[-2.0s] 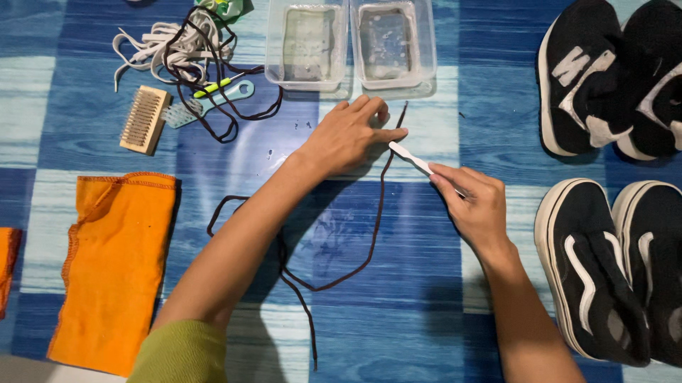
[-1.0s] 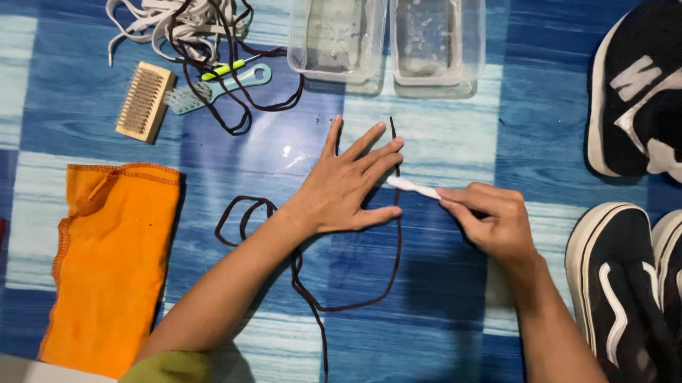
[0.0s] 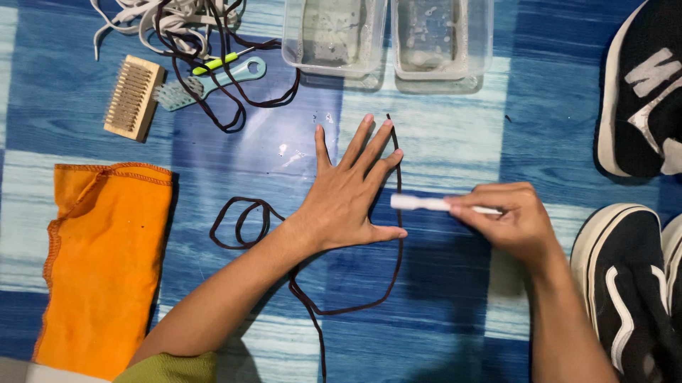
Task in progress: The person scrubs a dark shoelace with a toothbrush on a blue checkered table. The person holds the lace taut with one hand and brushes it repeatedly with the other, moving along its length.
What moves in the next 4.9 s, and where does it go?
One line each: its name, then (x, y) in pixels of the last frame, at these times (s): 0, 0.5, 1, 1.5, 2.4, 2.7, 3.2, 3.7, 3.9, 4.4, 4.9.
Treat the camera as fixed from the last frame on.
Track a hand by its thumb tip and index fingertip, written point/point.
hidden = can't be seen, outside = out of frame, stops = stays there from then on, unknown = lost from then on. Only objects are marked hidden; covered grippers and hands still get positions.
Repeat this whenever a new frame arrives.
white toothbrush: (444, 204) (445, 204) (446, 196) (461, 187) (461, 188) (460, 190) (460, 201) (474, 197) (473, 196) (470, 197) (446, 189)
dark shoelace: (357, 307) (358, 306) (356, 304) (353, 295) (352, 288) (352, 287) (354, 286) (350, 286) (344, 279) stops
left hand: (410, 235)/(404, 149) (407, 232)/(409, 144) (406, 227)/(408, 142) (401, 205)/(403, 174) (397, 229)/(395, 192) (405, 220)/(397, 188) (408, 224)/(412, 189) (390, 198)/(396, 190) (365, 149)/(363, 128) (397, 198)/(390, 173) (397, 236)/(390, 124)
right hand: (451, 206)/(445, 198) (451, 206)/(447, 198) (453, 203)/(449, 196) (465, 195)/(464, 186) (462, 196)/(464, 188) (462, 199)/(463, 193) (464, 207)/(466, 202) (478, 205)/(480, 196) (478, 204)/(480, 197) (472, 205)/(473, 197) (449, 199)/(441, 192)

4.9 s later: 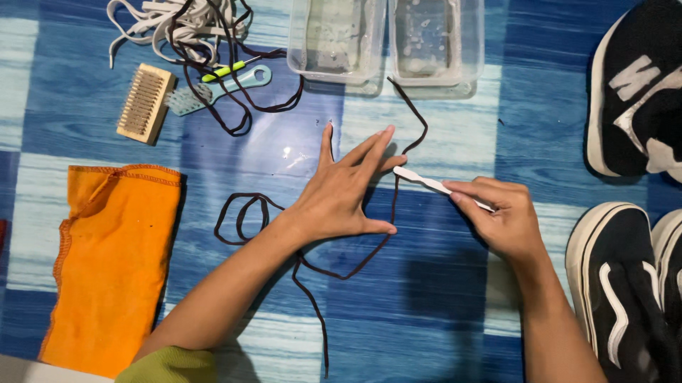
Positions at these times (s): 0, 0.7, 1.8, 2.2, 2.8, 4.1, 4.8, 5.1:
white toothbrush: (443, 188) (439, 193) (440, 194) (442, 203) (439, 203) (373, 24) (462, 173) (454, 186)
right hand: (446, 198)/(439, 191) (443, 205)/(435, 200) (451, 201)/(442, 191) (452, 200)/(447, 194) (450, 204)/(444, 201) (373, 30)/(364, 20) (483, 177)/(470, 168) (480, 176)/(464, 172)

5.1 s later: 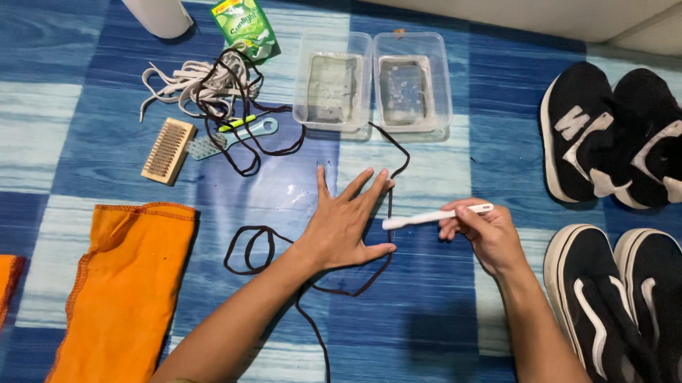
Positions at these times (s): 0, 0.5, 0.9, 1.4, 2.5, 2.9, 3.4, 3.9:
dark shoelace: (354, 295) (353, 293) (353, 292) (359, 289) (361, 284) stops
left hand: (394, 249)/(388, 171) (392, 246)/(393, 187) (394, 246)/(394, 188) (397, 266)/(387, 183) (400, 260)/(381, 175) (400, 258)/(382, 175) (398, 254)/(386, 201) (398, 250)/(389, 204)
right hand: (460, 205)/(446, 203) (463, 199)/(447, 200) (460, 202)/(446, 204) (456, 209)/(447, 205) (457, 202)/(447, 201) (455, 206)/(446, 206) (458, 199)/(449, 200) (446, 209)/(458, 208)

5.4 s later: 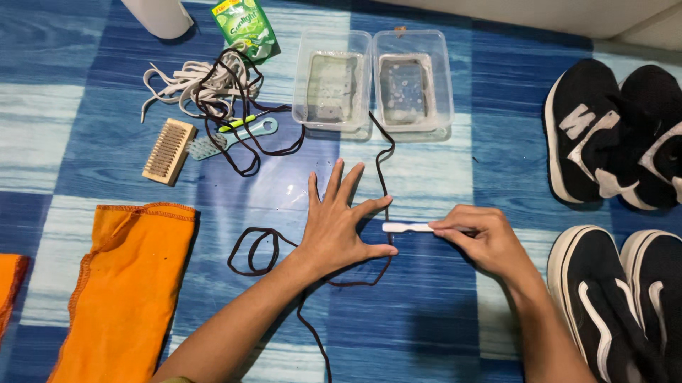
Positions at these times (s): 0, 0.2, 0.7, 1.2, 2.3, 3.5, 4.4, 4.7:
white toothbrush: (432, 228) (430, 232) (429, 235) (428, 227) (422, 243) (413, 130) (428, 234) (429, 251)
left hand: (396, 255)/(388, 200) (395, 257)/(388, 200) (394, 268)/(390, 199) (386, 280)/(391, 196) (387, 280)/(390, 196) (386, 280)/(388, 197) (389, 277)/(391, 194) (392, 273)/(386, 192)
right hand: (434, 229)/(428, 226) (433, 234)/(427, 229) (435, 236)/(428, 231) (433, 240)/(426, 235) (427, 245)/(420, 242) (431, 154)/(425, 144) (434, 244)/(426, 239) (438, 249)/(430, 244)

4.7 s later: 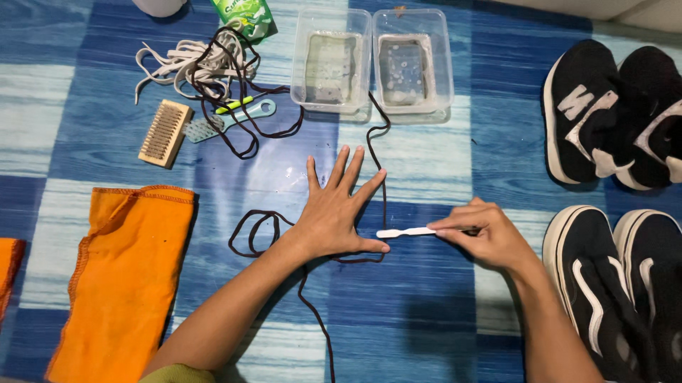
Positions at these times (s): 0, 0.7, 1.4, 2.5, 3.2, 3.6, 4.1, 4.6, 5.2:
white toothbrush: (427, 231) (429, 229) (431, 215) (434, 217) (434, 218) (434, 212) (434, 213) (435, 216) (437, 209)
dark shoelace: (365, 261) (365, 261) (365, 260) (372, 258) (377, 249) stops
left hand: (390, 253)/(385, 174) (389, 254)/(385, 171) (389, 253)/(387, 184) (394, 259)/(389, 202) (395, 245)/(388, 187) stops
right hand: (436, 229)/(428, 224) (439, 232)/(433, 225) (436, 221)/(430, 215) (443, 218)/(437, 215) (441, 224)/(435, 217) (440, 220)/(435, 215) (441, 221)/(436, 214) (441, 223)/(435, 217) (444, 214)/(440, 210)

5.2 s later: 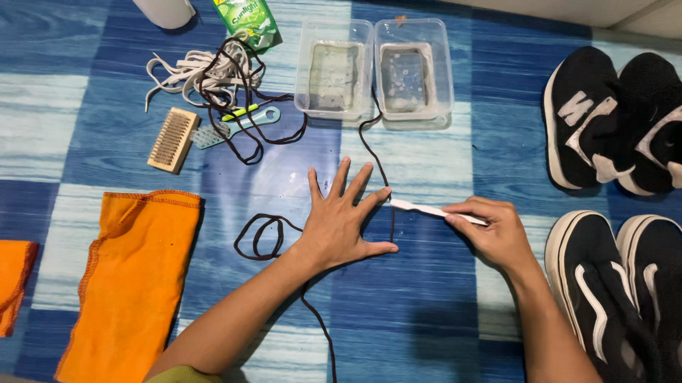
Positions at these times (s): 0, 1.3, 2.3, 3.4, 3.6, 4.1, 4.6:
white toothbrush: (438, 213) (435, 219) (431, 233) (427, 215) (429, 232) (427, 234) (428, 224)
dark shoelace: (378, 253) (375, 257) (371, 259) (370, 261) (370, 262) (368, 263) (368, 250)
left hand: (397, 249)/(388, 192) (398, 253)/(388, 189) (397, 252)/(388, 188) (398, 253)/(388, 188) (398, 254)/(388, 188) (396, 252)/(388, 187) (380, 252)/(389, 208)
right hand: (445, 218)/(441, 214) (443, 227)/(436, 222) (439, 236)/(432, 229) (431, 228)/(425, 218) (435, 234)/(428, 226) (436, 237)/(430, 230) (434, 231)/(427, 222)

